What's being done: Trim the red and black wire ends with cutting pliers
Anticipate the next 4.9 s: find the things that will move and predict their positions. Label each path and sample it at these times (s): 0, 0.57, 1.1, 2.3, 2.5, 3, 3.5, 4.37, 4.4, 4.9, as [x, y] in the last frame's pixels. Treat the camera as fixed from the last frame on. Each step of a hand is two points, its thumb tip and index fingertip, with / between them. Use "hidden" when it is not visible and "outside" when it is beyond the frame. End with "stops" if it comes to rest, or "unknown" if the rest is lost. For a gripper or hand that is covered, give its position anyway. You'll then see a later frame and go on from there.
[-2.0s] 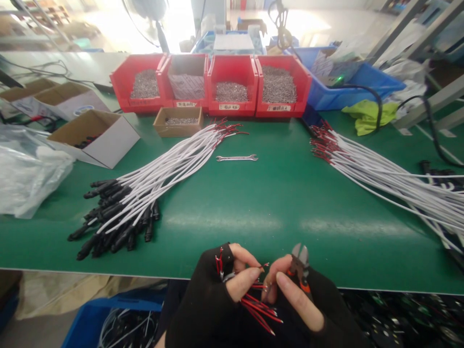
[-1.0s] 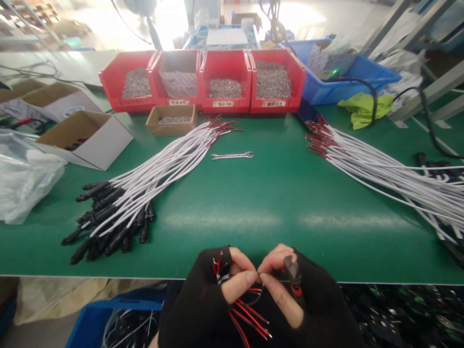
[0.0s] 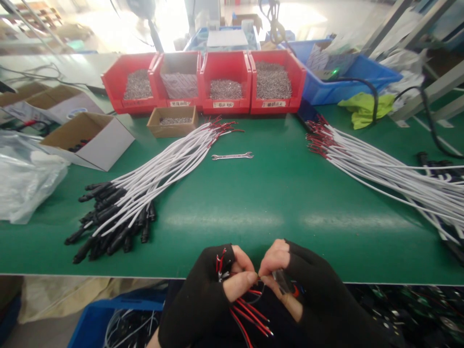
orange-handled cutting pliers: [286, 283] [289, 263] [293, 268] [269, 280] stops
bunch of cables with red and black wire ends: [239, 299] [237, 292] [238, 290] [239, 293] [239, 293] [239, 293] [237, 288] stops
left hand: [254, 273]/[249, 286] [253, 261]/[250, 278] [247, 256]/[241, 273] [251, 260]/[252, 282] [252, 261]/[252, 282] [253, 259]/[254, 280] [250, 255]/[247, 277] stops
right hand: [268, 272]/[266, 286] [263, 267]/[266, 263] [266, 265]/[261, 285] [244, 284]/[228, 278] [253, 282]/[241, 287] [239, 281]/[232, 275] [253, 285]/[227, 279] [250, 291]/[227, 294] [249, 289]/[226, 291] [247, 285]/[223, 284]

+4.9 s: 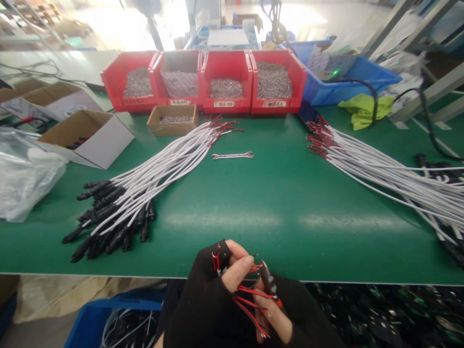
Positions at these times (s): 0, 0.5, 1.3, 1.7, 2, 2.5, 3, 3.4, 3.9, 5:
orange-handled cutting pliers: [270, 283] [275, 288] [285, 298] [259, 271] [275, 253] [294, 254] [271, 281] [269, 282] [270, 283] [272, 285]
left hand: [252, 255]/[248, 277] [250, 258]/[247, 279] [244, 259]/[237, 263] [254, 264]/[249, 271] [256, 267]/[244, 272] [251, 259]/[246, 279] [253, 259]/[254, 280] [252, 261]/[253, 282] [253, 260]/[253, 280] [255, 265]/[252, 284]

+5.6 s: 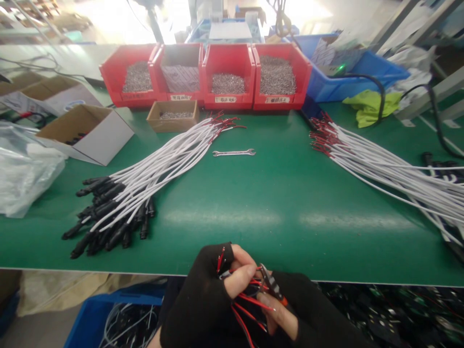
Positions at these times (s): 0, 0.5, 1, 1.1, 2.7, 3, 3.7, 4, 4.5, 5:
orange-handled cutting pliers: [272, 284] [271, 283] [272, 283] [272, 283] hidden hidden [274, 286] [289, 267] [293, 267] [265, 272]
bunch of cables with red and black wire ends: [240, 295] [241, 296] [242, 297] [242, 297] [248, 298] [249, 298] [248, 297] [249, 294] [249, 299] [245, 290]
left hand: [255, 265]/[254, 282] [257, 267]/[254, 285] [258, 271]/[253, 287] [258, 271]/[252, 288] [255, 266]/[256, 286] [255, 266]/[254, 288] [252, 266]/[254, 287] [254, 265]/[257, 284] [259, 273]/[256, 287] [266, 274]/[267, 288]

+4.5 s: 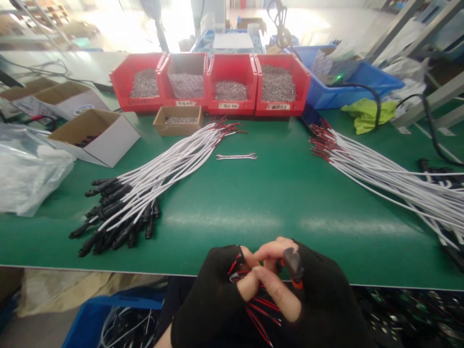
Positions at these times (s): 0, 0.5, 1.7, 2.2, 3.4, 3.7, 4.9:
orange-handled cutting pliers: [294, 267] [267, 271] [287, 263] [278, 281] stops
bunch of cables with red and black wire ends: [252, 298] [248, 289] [248, 287] [248, 290] [248, 288] [248, 289] [246, 292]
left hand: [261, 273]/[258, 286] [269, 274]/[269, 288] [257, 258]/[260, 279] [260, 258]/[266, 277] [261, 259]/[266, 277] [261, 257]/[267, 274] [261, 263]/[264, 275]
right hand: [263, 264]/[259, 257] [252, 265]/[249, 258] [266, 262]/[261, 284] [256, 289]/[244, 285] [258, 282]/[244, 288] [257, 283]/[243, 287] [258, 285]/[246, 291]

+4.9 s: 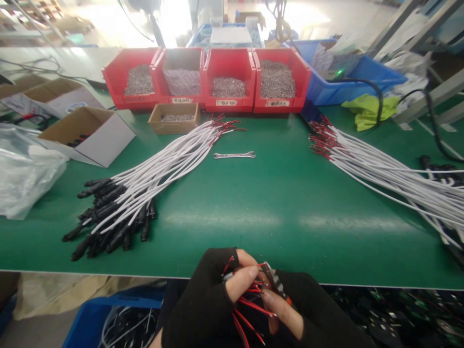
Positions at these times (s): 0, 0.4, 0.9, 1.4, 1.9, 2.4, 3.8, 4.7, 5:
orange-handled cutting pliers: [276, 282] [276, 281] [282, 276] [289, 275] [287, 258] [292, 250] [273, 278] stops
bunch of cables with red and black wire ends: [244, 297] [244, 297] [245, 296] [251, 303] [250, 298] [247, 293] [247, 288] stops
left hand: [260, 266]/[263, 278] [258, 267]/[263, 282] [255, 266]/[258, 276] [263, 272]/[261, 290] [263, 269]/[265, 273] [255, 261]/[252, 285] [256, 254]/[264, 273] stops
right hand: [257, 288]/[244, 294] [253, 293]/[241, 294] [265, 277]/[259, 294] [258, 273]/[257, 262] [259, 261]/[260, 268] [261, 256]/[259, 261] [256, 282]/[252, 305] [260, 279]/[240, 273] [259, 283]/[240, 271]

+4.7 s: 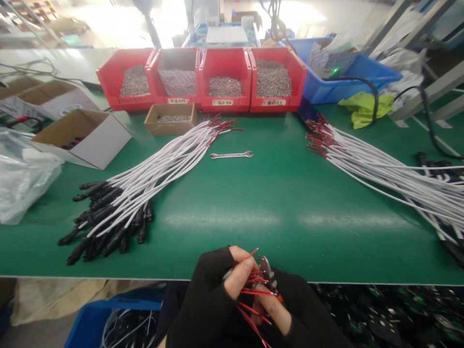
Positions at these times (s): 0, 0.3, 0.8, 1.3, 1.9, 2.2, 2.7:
orange-handled cutting pliers: [270, 278] [270, 279] [279, 273] [274, 275] [272, 274] [272, 274] [291, 264]
left hand: [255, 256]/[262, 272] [256, 255]/[263, 274] [252, 262]/[258, 279] [256, 269]/[255, 274] [256, 268]/[251, 270] [256, 266]/[255, 277] [251, 263]/[248, 289]
right hand: [258, 280]/[237, 274] [257, 284]/[238, 272] [256, 278]/[258, 302] [255, 276]/[254, 291] [255, 275]/[248, 284] [256, 275]/[249, 285] [271, 266]/[273, 294]

